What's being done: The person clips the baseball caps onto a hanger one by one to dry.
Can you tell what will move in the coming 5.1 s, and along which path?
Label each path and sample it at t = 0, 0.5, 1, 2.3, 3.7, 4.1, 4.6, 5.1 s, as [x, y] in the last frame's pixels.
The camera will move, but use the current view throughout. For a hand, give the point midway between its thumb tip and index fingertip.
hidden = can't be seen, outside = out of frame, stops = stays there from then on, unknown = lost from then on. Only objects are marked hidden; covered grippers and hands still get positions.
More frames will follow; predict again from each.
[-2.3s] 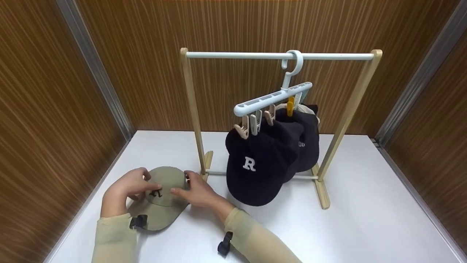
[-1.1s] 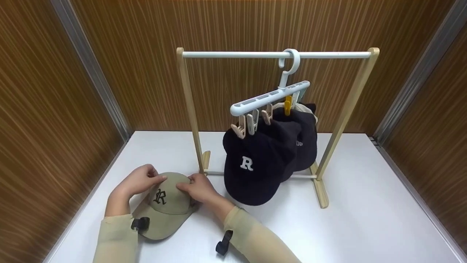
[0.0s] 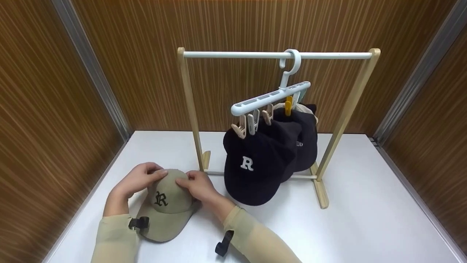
khaki baseball cap: [168, 205] [174, 196] [177, 191] [182, 191] [191, 193] [195, 193] [200, 194] [210, 192]
left hand: [171, 170] [170, 167] [171, 162] [176, 163] [184, 166] [188, 165] [194, 166] [203, 165]
right hand: [182, 179] [183, 170] [183, 165] [189, 166] [199, 169] [203, 169] [208, 171] [218, 169]

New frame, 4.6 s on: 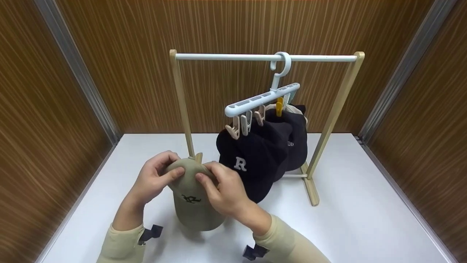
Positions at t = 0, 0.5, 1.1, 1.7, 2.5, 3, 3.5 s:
khaki baseball cap: [195, 195] [205, 193] [213, 191] [226, 192] [241, 188] [241, 185] [239, 183]
left hand: [187, 168] [197, 166] [206, 164] [217, 164] [232, 159] [232, 156] [231, 154]
right hand: [203, 172] [212, 169] [222, 167] [234, 168] [250, 163] [250, 161] [248, 157]

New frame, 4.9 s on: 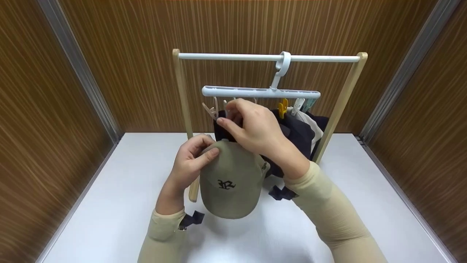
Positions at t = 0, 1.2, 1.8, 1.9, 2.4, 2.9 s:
beige hanger clip: [212, 110] [208, 107] [208, 106] [209, 106] [213, 111] [221, 117]
right hand: [227, 113] [216, 109] [216, 106] [216, 106] [219, 111] [227, 118]

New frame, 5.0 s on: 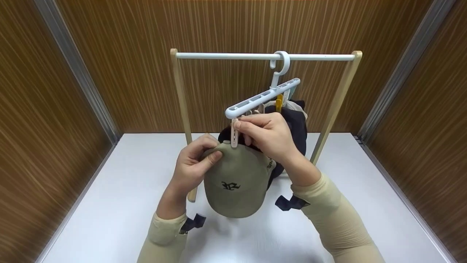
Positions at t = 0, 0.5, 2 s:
khaki baseball cap: [236, 180] [238, 181] [245, 181]

